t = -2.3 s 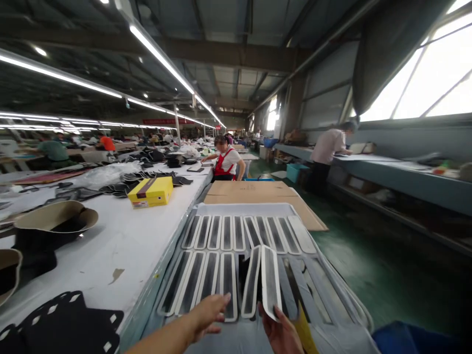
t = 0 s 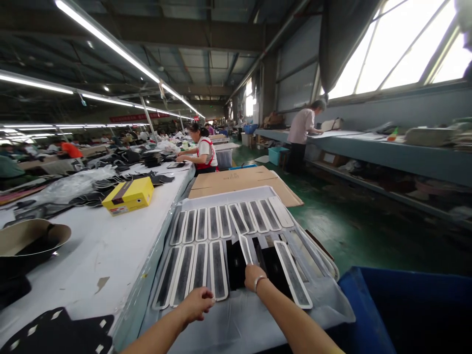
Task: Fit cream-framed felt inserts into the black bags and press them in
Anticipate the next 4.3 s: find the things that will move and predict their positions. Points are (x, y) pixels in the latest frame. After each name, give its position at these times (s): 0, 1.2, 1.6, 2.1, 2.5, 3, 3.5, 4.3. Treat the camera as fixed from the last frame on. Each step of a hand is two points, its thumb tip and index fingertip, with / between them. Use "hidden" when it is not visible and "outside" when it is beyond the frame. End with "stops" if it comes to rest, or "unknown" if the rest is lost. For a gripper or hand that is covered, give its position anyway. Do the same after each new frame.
cream-framed felt insert with black pocket: (246, 254) (203, 258) (181, 295) outside outside outside outside outside
left hand: (215, 302)/(214, 298) (210, 261)/(206, 265) (200, 325)/(207, 319) outside unknown
right hand: (243, 276)/(245, 273) (229, 299)/(224, 278) (234, 312)/(222, 277) outside outside outside outside outside

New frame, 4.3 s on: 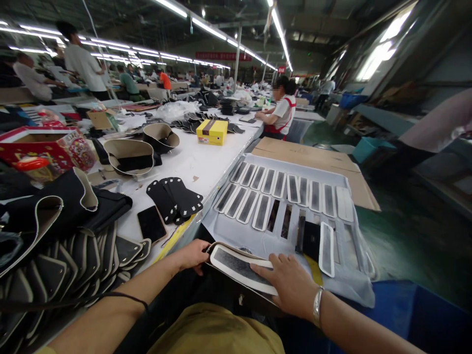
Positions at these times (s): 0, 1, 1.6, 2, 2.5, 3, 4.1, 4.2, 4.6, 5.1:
black bag with beige lining: (240, 294) (239, 294) (239, 294) (242, 296) (241, 296) (241, 297) (252, 303) (255, 305) (243, 293) (242, 292)
left hand: (210, 261)/(217, 258) (209, 257)/(217, 249) (211, 257)/(221, 255) (212, 257)/(219, 256) (225, 288)/(228, 277) (231, 289)/(231, 286) (248, 299)/(246, 298) (249, 303)/(250, 302) (277, 317)/(276, 313) (272, 319)/(273, 314)
right hand: (274, 294)/(253, 264) (259, 297)/(253, 266) (260, 302)/(253, 268) (255, 297)/(251, 266) (255, 298)/(252, 268) (256, 300)/(253, 269) (289, 283)/(283, 279) (289, 282)/(284, 279) (291, 289)/(285, 282) unknown

